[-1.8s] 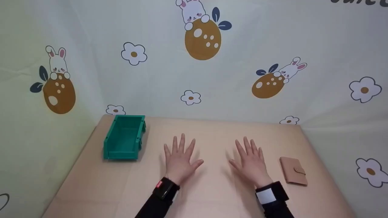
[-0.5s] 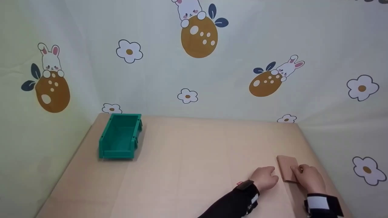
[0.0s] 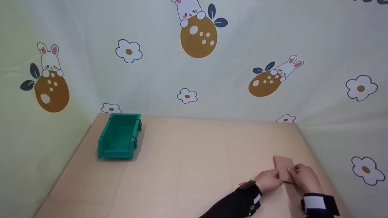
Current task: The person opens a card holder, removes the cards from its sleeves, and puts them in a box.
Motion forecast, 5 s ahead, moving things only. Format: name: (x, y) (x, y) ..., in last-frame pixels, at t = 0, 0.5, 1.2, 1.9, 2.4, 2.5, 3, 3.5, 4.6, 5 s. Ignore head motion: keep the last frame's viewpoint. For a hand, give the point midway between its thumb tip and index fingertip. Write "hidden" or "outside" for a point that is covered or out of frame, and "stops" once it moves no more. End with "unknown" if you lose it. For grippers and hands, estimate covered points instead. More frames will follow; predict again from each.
tan leather card holder: (285, 169) (284, 171) (272, 167) (220, 168) (206, 163) (205, 162) (202, 159) stops
left hand: (277, 182) (275, 180) (260, 171) (209, 169) (196, 166) (195, 165) (192, 162) stops
right hand: (290, 170) (289, 172) (276, 166) (223, 169) (209, 164) (208, 163) (205, 160) (205, 159) stops

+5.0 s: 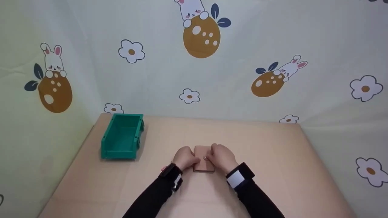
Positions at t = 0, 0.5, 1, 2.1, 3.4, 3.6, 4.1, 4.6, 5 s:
left hand: (192, 162) (191, 161) (192, 161) (192, 163) (191, 162) (190, 163) (192, 162) (193, 159) (206, 157)
right hand: (207, 157) (204, 160) (205, 159) (207, 157) (222, 161) (222, 160) (218, 156) stops

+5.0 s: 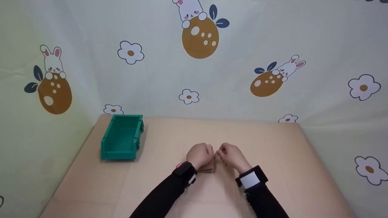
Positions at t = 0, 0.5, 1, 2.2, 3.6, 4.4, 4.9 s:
tan leather card holder: (208, 163) (209, 166) (209, 166) (196, 159) stops
left hand: (206, 157) (210, 158) (210, 157) (175, 157) (170, 165) stops
right hand: (217, 154) (217, 154) (218, 154) (221, 157) (223, 161) (223, 161) (216, 154)

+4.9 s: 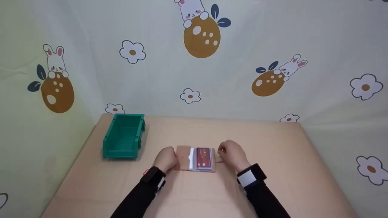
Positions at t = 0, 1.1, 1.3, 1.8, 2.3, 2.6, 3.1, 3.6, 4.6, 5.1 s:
left hand: (172, 162) (172, 164) (172, 163) (173, 162) (179, 158) (185, 159) (188, 161) (190, 161) (192, 160) (193, 161)
right hand: (217, 153) (205, 158) (206, 159) (206, 159) (206, 159) (206, 159) stops

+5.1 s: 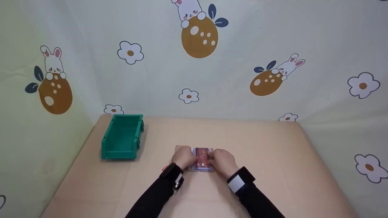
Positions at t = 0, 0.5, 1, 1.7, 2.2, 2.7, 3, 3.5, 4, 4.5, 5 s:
red VIP card: (202, 157) (202, 158) (202, 157) (200, 158) (198, 158) (196, 157) (195, 157) (194, 157) (191, 156) (191, 154) (193, 147)
left hand: (192, 161) (192, 161) (192, 162) (191, 160) (189, 161) (186, 160) (184, 159) (183, 159) (181, 158) (180, 157) (183, 152)

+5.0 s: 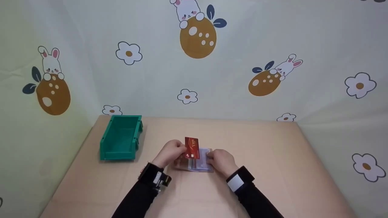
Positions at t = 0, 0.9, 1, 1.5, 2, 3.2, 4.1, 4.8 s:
red VIP card: (192, 148) (180, 137) (173, 134) (144, 126) (132, 126) (126, 143) stops
left hand: (182, 152) (170, 140) (163, 137) (133, 129) (120, 130) (114, 132) (150, 137) (171, 153)

